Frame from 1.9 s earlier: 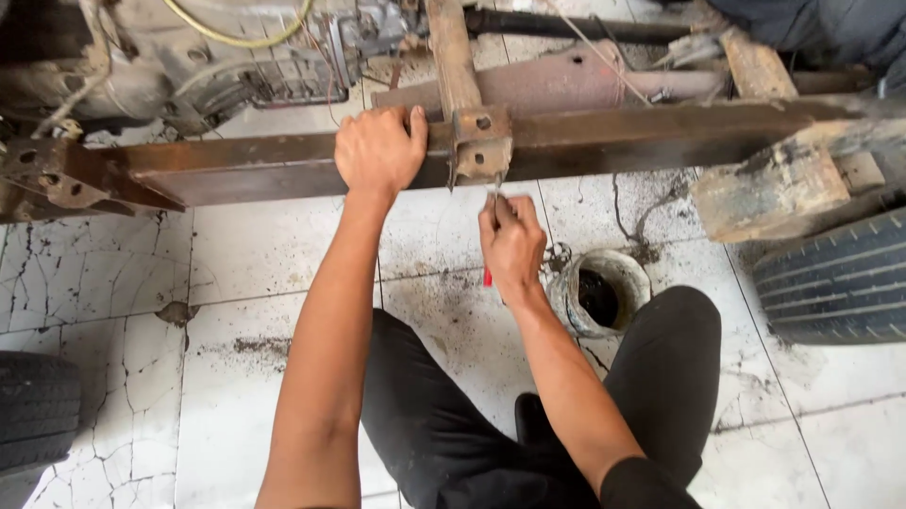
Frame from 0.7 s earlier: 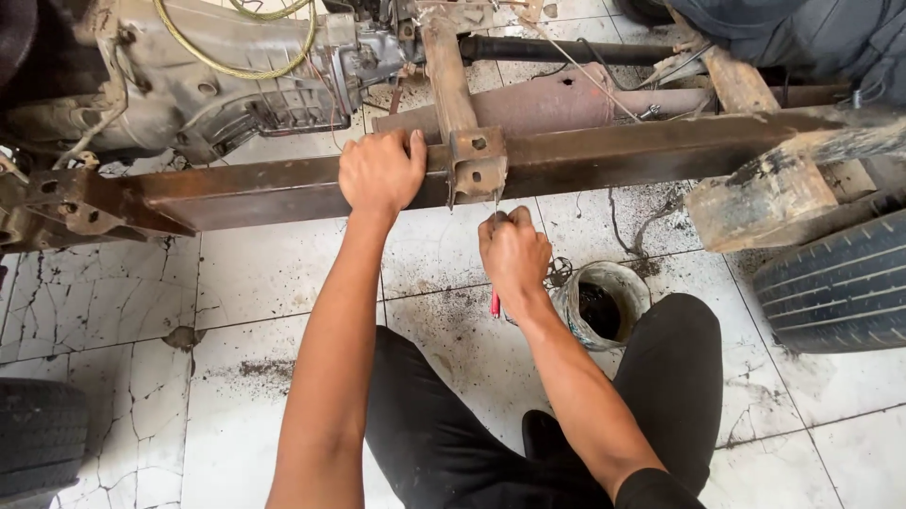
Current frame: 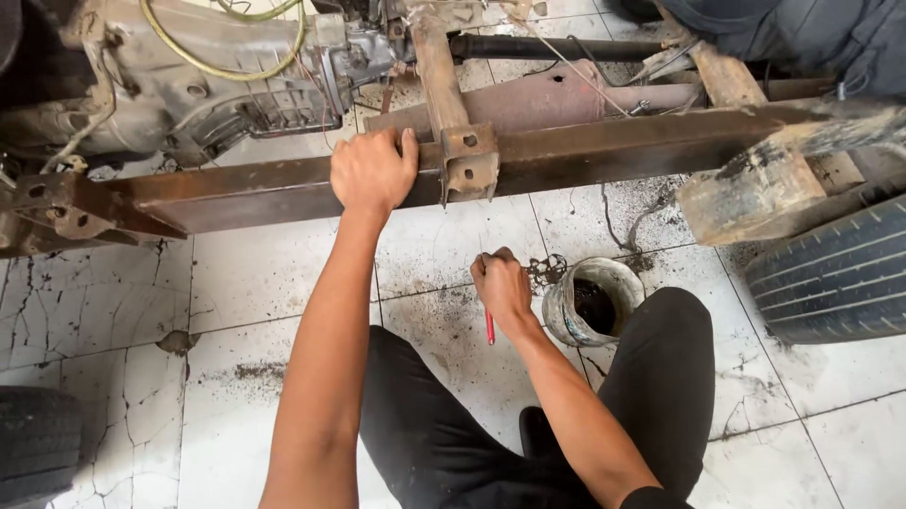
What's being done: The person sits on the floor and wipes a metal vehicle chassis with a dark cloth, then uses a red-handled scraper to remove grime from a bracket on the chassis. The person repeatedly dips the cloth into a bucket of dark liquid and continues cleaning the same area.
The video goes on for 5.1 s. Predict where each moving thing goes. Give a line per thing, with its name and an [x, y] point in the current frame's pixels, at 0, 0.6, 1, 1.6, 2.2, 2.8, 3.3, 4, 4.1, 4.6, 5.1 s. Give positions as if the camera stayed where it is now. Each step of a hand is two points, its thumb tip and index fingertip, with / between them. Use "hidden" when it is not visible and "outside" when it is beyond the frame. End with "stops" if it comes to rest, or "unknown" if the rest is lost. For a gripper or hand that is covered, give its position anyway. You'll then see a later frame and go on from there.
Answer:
red-handled scraper knife: [487, 300] [495, 303] [478, 274] [484, 252] [491, 242] [491, 265] [492, 251] [480, 248] [481, 254] [483, 248] [489, 253]
right hand: [477, 254]/[482, 257] [473, 278]/[479, 287] [465, 290]/[472, 269] [482, 231]/[466, 232] [490, 225]/[472, 228] [486, 243]/[472, 247] [487, 223]/[475, 227] [484, 214]/[472, 223] [482, 221]/[470, 229] [484, 216]/[472, 220] [484, 220]/[473, 229]

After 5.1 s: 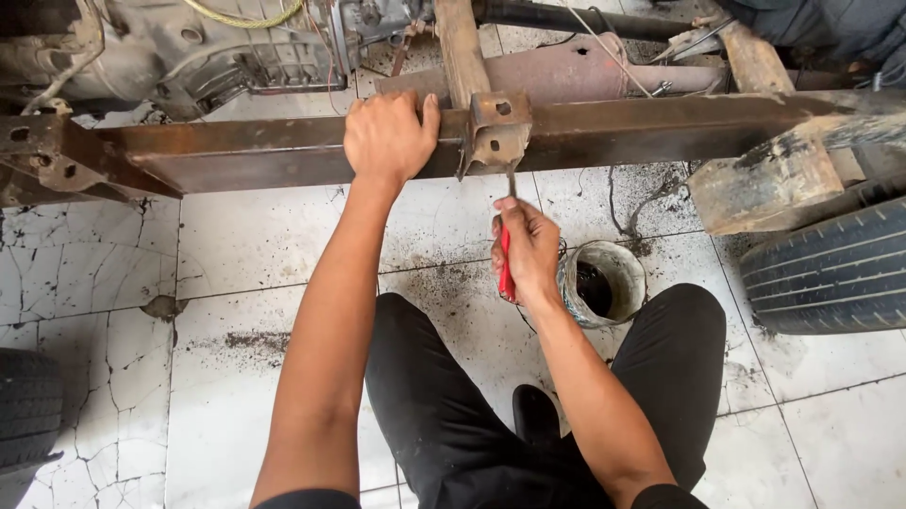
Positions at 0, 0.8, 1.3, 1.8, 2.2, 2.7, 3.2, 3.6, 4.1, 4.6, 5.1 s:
red-handled scraper knife: [507, 236] [503, 239] [521, 237] [511, 232] [516, 232] [502, 232] [505, 231] [500, 236] [506, 243] [509, 236] [481, 237]
right hand: [505, 202]/[491, 210] [504, 207]/[491, 217] [520, 208]/[501, 216] [509, 193]/[492, 204] [513, 198]/[496, 204] [503, 195]/[487, 204] [506, 203]/[490, 210] [504, 208]/[489, 216] [504, 216]/[493, 224] [507, 211]/[487, 211] [479, 214]/[482, 209]

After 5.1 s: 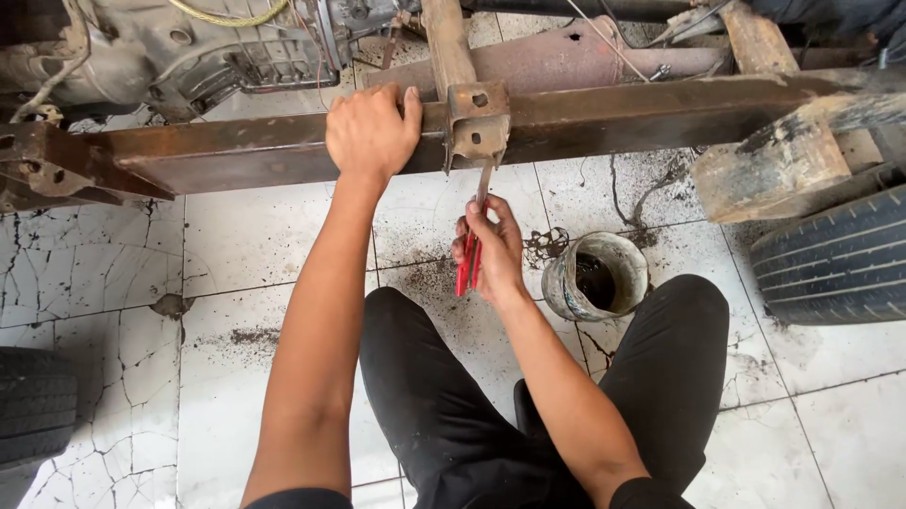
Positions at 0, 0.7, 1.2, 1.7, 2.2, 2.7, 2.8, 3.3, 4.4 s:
red-handled scraper knife: [473, 233] [470, 226] [474, 227] [453, 224] [450, 216] [450, 209] [467, 218] [477, 202] [493, 200]
right hand: [470, 211]/[474, 206] [474, 211]/[460, 195] [464, 209]/[459, 204] [457, 194]/[441, 196] [450, 187]/[439, 199] [439, 196]/[433, 199] [453, 198]/[447, 199] [472, 197]/[462, 203] [480, 209]/[487, 183]

